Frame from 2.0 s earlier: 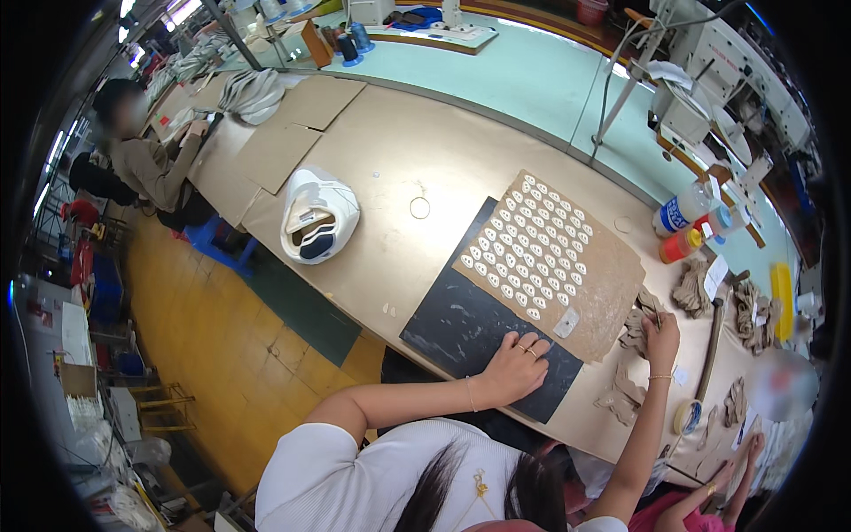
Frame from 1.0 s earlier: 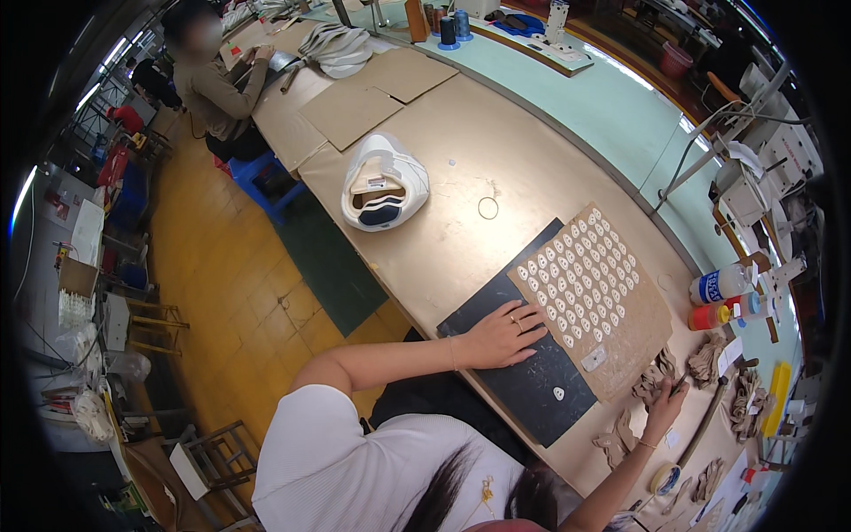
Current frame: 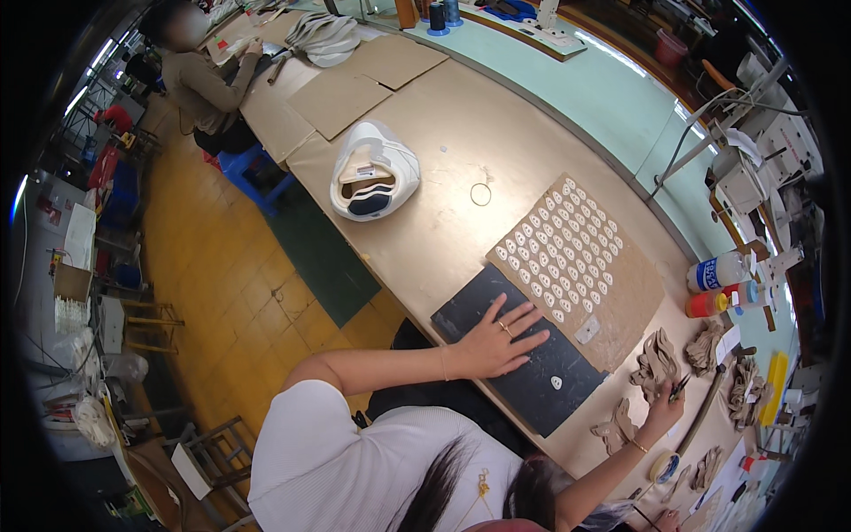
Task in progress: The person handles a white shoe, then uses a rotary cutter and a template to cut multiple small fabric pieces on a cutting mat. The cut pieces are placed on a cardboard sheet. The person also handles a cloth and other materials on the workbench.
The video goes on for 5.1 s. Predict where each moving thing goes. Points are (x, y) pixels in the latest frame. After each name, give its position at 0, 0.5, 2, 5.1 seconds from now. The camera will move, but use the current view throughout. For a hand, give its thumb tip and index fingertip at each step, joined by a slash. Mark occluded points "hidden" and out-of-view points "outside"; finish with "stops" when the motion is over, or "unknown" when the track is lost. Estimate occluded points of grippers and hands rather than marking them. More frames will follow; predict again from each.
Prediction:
curved beige fabric strip: (648, 375) (617, 383) (554, 401) (589, 384)
green-handled thread snips: (678, 390) (638, 388) (567, 396) (548, 382)
left hand: (524, 360)/(546, 334) (526, 391)/(552, 378) (516, 391)/(540, 381) (512, 379)/(536, 369)
right hand: (668, 379)/(669, 380) (628, 381)/(628, 379) (556, 386)/(558, 390) (540, 377)/(551, 379)

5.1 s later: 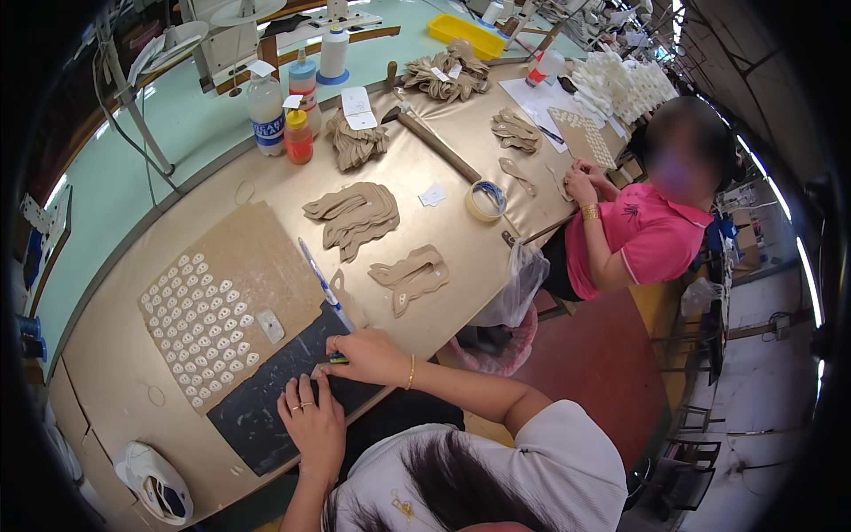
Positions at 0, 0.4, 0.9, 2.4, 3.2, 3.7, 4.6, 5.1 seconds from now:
green-handled thread snips: (336, 359) (336, 358) (341, 357) (358, 337) (357, 334) (356, 346) (354, 341) (350, 340)
left hand: (328, 398)/(318, 374) (329, 398)/(317, 371) (333, 399)/(321, 372) (349, 385)/(333, 364) (348, 382)/(335, 364) (341, 395)/(326, 364) (344, 395)/(328, 366) (357, 395)/(339, 368)
right hand: (327, 371)/(335, 352) (326, 369)/(335, 350) (326, 371)/(338, 352) (344, 353)/(358, 338) (345, 351)/(357, 335) (342, 360)/(352, 345) (341, 355)/(355, 344) (342, 354)/(352, 335)

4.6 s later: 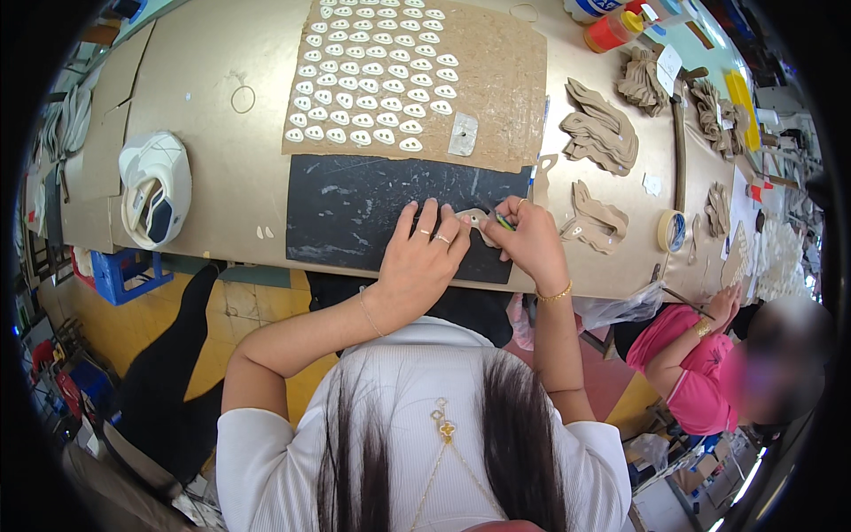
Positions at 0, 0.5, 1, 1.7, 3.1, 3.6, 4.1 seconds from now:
curved beige fabric strip: (537, 194) (537, 191) (495, 239) (493, 238) (515, 237) (529, 236) (532, 234)
green-handled thread snips: (503, 219) (500, 216) (500, 211) (498, 208) (548, 231) (560, 220) (562, 220)
left hand: (445, 254)/(463, 219) (458, 266)/(471, 229) (460, 269)/(470, 242) (462, 270)/(473, 241) (453, 260)/(477, 237) (459, 261)/(487, 238) (469, 263)/(494, 234)
right hand: (481, 220)/(498, 222) (482, 220)/(506, 213) (482, 218)/(506, 210) (478, 215)/(503, 208) (529, 224)/(539, 219) (542, 216)/(545, 214) (540, 214)/(543, 210)

